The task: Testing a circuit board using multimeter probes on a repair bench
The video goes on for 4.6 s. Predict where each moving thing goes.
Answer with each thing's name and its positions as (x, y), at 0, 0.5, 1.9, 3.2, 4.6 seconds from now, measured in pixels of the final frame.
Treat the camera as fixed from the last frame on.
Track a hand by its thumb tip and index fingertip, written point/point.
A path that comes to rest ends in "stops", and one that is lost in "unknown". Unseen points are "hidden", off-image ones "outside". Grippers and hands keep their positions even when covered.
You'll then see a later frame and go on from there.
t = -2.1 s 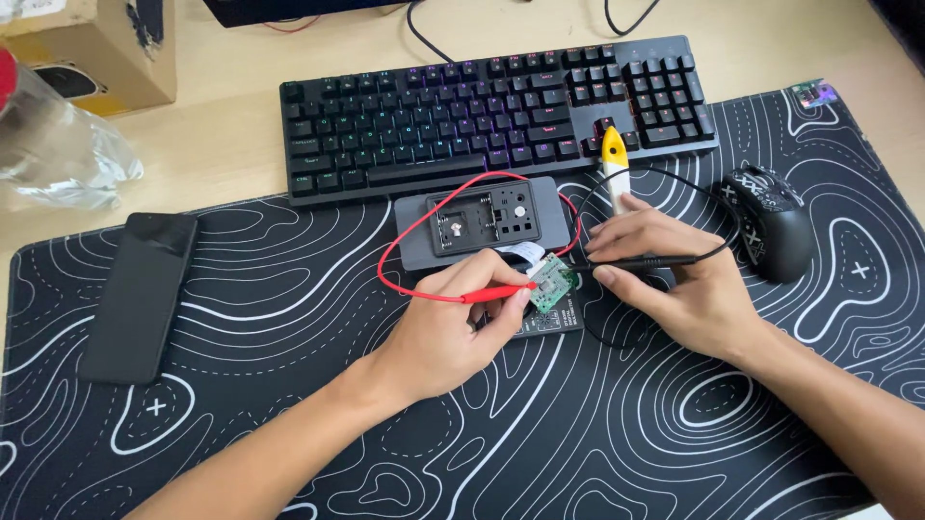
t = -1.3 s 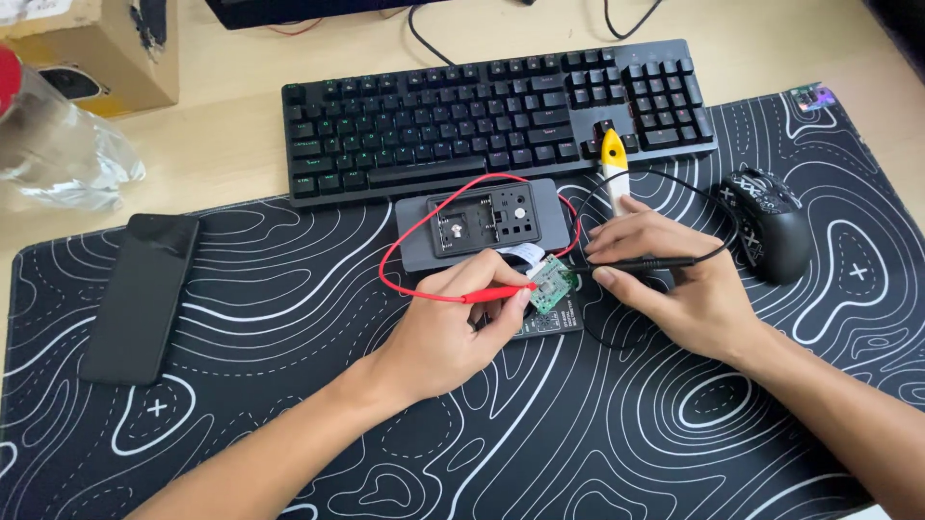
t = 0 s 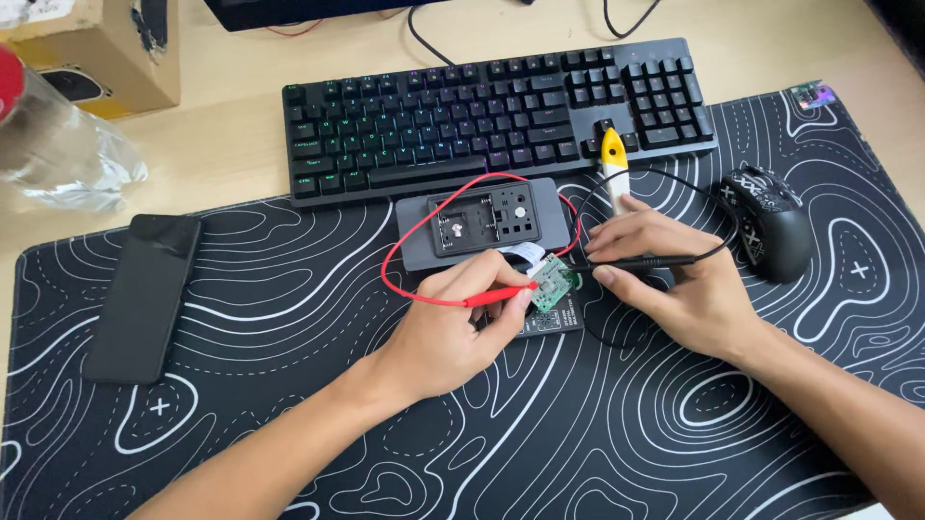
left hand: (523, 294)/(517, 302) (523, 294)/(519, 301) (525, 295)/(523, 297) (531, 296)/(538, 290) (531, 293)/(540, 286)

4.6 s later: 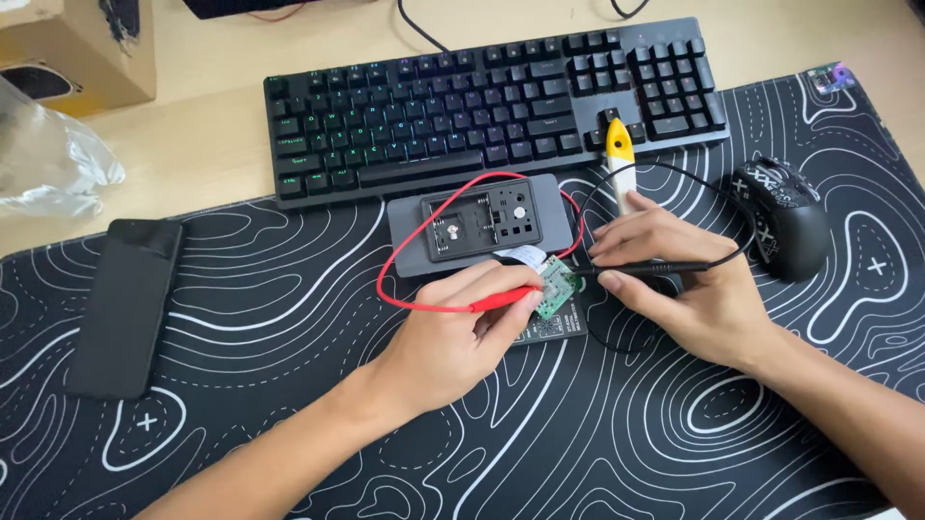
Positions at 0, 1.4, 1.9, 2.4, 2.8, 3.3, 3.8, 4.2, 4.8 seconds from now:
black multimeter probe: (650, 269) (649, 268) (650, 269) (651, 267) (649, 268) (712, 247) (663, 228) (657, 237) (657, 233)
right hand: (603, 282)/(598, 270) (601, 281)/(594, 270) (601, 282)/(594, 269) (603, 280)/(596, 270) (601, 282)/(596, 271) (665, 246)/(649, 242) (629, 230)/(660, 245) (622, 239)/(656, 248) (621, 234)/(658, 248)

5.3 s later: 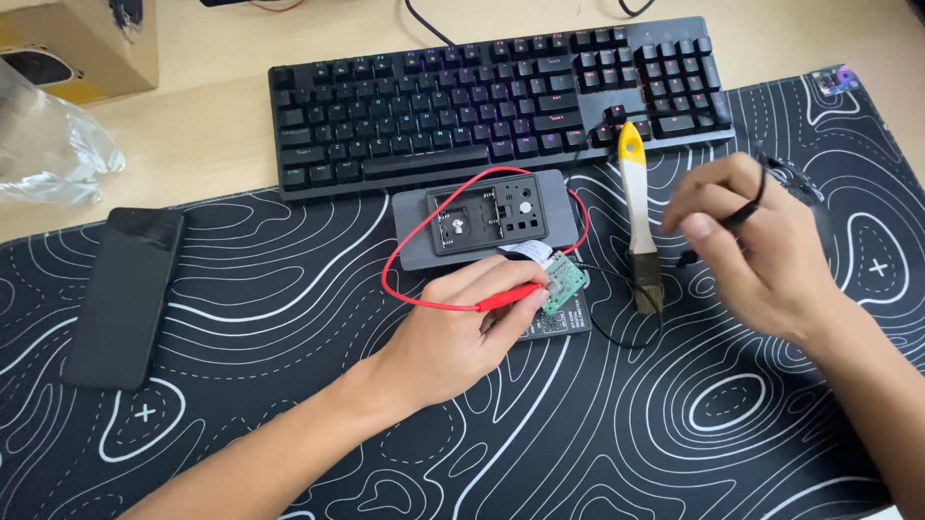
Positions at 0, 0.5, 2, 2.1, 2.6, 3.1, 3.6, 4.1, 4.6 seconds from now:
black multimeter probe: (727, 227) (696, 241) (650, 264) stops
right hand: (696, 213)/(669, 231) (661, 275)/(651, 251) (612, 286)/(604, 265) stops

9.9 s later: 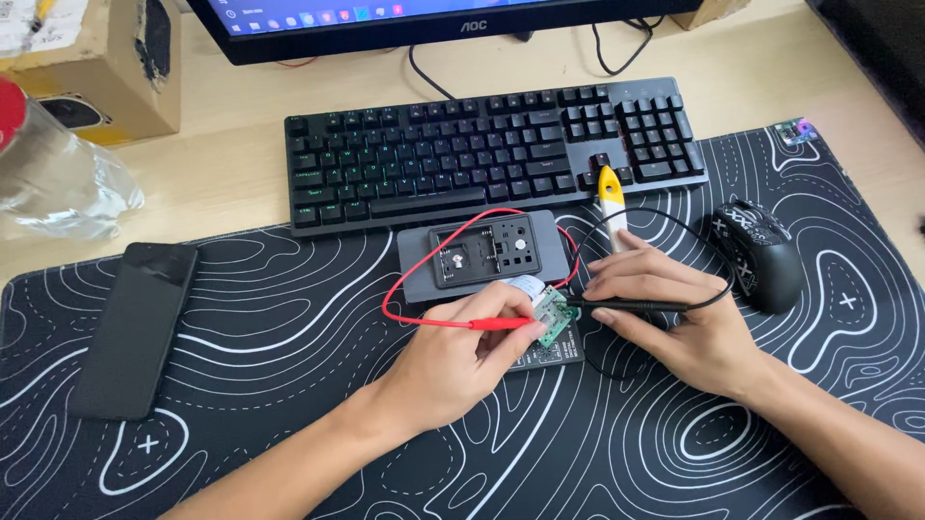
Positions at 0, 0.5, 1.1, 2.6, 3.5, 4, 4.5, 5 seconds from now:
red multimeter probe: (503, 324) (503, 329) (509, 324) (518, 310) (517, 318) (511, 324) (508, 337) (505, 332)
left hand: (537, 331)/(525, 325) (532, 331)/(517, 325) (532, 331)/(524, 326) (530, 327)/(534, 319) (531, 328)/(540, 313) (532, 331)/(541, 318) (535, 335)/(545, 317) (533, 331)/(540, 324)

